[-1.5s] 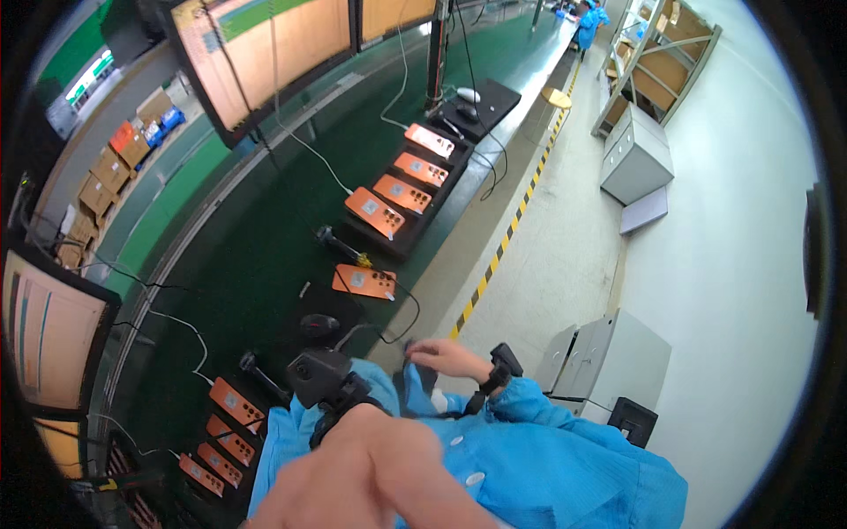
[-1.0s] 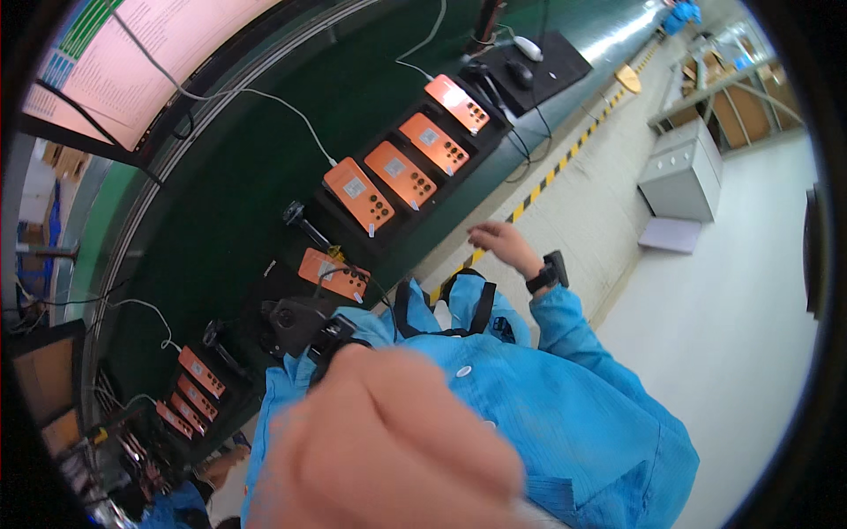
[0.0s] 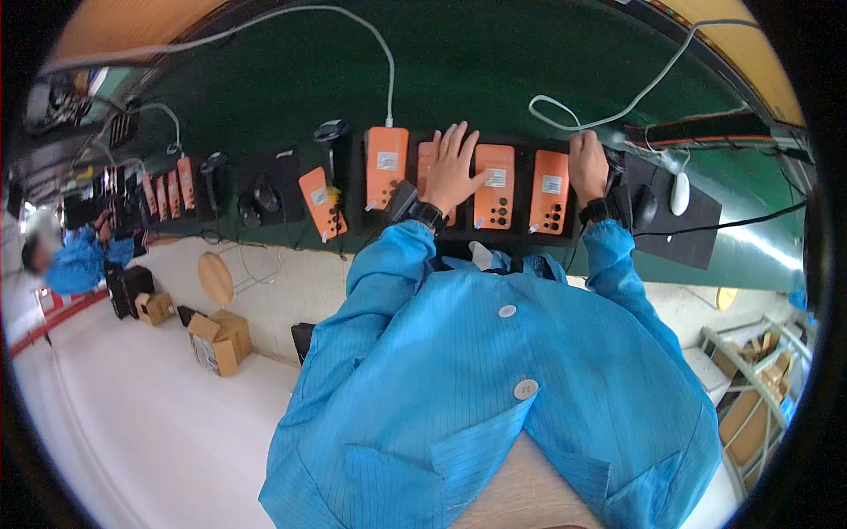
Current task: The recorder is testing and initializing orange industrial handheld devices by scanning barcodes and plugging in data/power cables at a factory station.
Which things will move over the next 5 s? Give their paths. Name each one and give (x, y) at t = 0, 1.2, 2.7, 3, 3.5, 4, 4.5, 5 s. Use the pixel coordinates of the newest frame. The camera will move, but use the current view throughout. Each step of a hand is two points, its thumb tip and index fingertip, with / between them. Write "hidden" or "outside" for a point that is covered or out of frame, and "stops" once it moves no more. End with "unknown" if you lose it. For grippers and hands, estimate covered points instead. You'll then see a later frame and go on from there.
orange handheld phone: (494, 186) (494, 186) (499, 201) (497, 167) stops
white USB cable: (648, 93) (693, 109) (624, 131) (628, 46) stops
white USB cable: (311, 8) (311, 8) (311, 8) (311, 8) (321, 38) (348, 74) (329, 48) (251, 68)
black barcode scanner with yellow tag: (330, 149) (330, 149) (330, 149) (330, 149) (330, 149) (330, 155) (423, 209) (410, 191)
black barcode scanner: (614, 172) (583, 186) (598, 188) stops
left hand: (490, 172)/(476, 133) (495, 189)/(475, 148) (505, 199)/(505, 185) (431, 182)/(428, 173) (330, 180)/(327, 175) (350, 160)/(347, 155) (438, 217)/(427, 205) (421, 194)/(407, 191)
right hand: (577, 138)/(581, 140) (569, 199)/(585, 189) (514, 185)/(513, 177) (505, 142)/(512, 119) (381, 130)/(392, 135) (443, 163)/(460, 138) (460, 162)/(461, 129) (444, 172)/(453, 147)

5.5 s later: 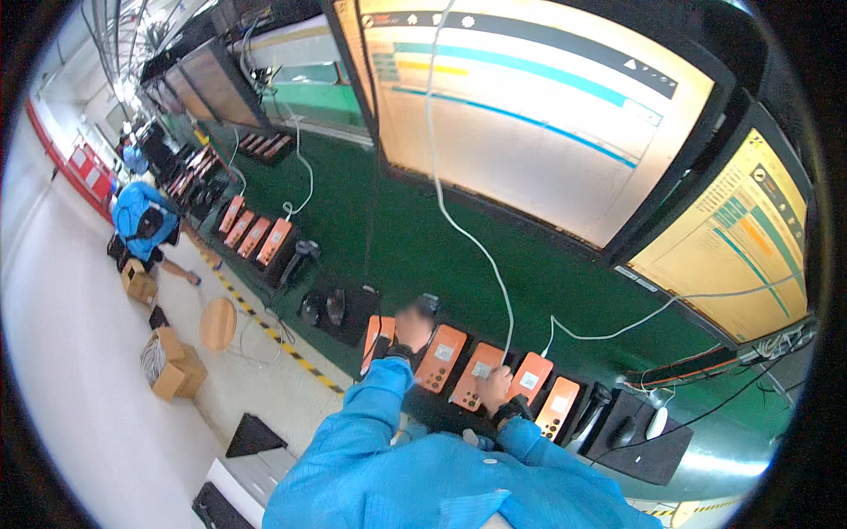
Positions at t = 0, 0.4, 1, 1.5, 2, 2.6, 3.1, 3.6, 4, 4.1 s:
white USB cable: (453, 225) (476, 243) (544, 302) (524, 250) (531, 276) hidden hidden hidden hidden hidden
left hand: (429, 317)/(415, 312) (490, 368)/(482, 356) (482, 384)/(481, 375) (468, 389)/(465, 375) (353, 407)/(354, 403) (247, 388)/(254, 388) (206, 339)/(214, 336) (202, 297)/(213, 295) (198, 284)/(208, 283) (199, 285)/(208, 283)
right hand: (477, 377)/(494, 372) (498, 380)/(502, 378) (490, 375)/(490, 370) (490, 379)/(494, 368) (422, 374)/(428, 372) (237, 367)/(245, 361) (214, 318)/(218, 321) (206, 292)/(207, 292) (202, 281)/(211, 285) (202, 280)/(210, 282)

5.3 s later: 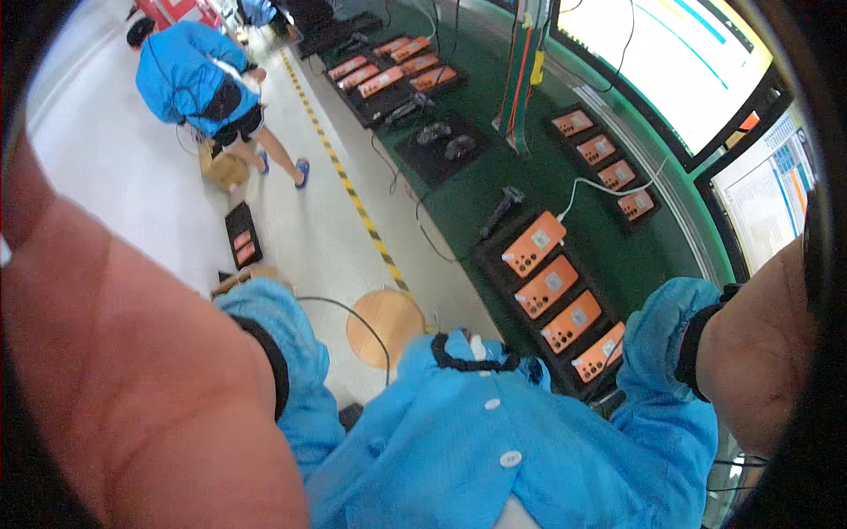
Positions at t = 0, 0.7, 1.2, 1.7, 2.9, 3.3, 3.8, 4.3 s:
white USB cable: (681, 347) (681, 347) (681, 347) (681, 347) (687, 353) (708, 356) (691, 347) (691, 347)
black barcode scanner: (616, 386) (616, 386) (616, 386) (616, 386) (616, 386) (616, 386) (614, 385) (595, 358)

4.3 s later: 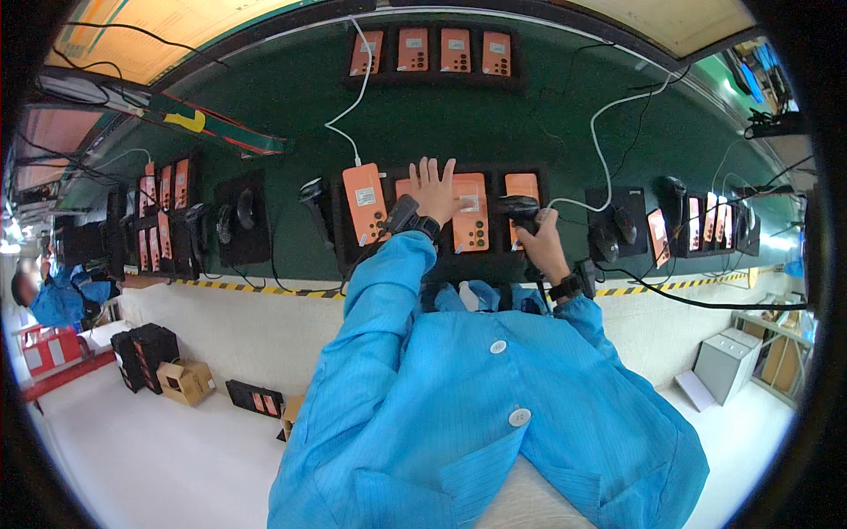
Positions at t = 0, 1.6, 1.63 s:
black barcode scanner: (521, 213) (495, 223) (495, 221)
right hand: (522, 227)/(541, 215) (491, 238)/(510, 226) (491, 238)/(510, 226)

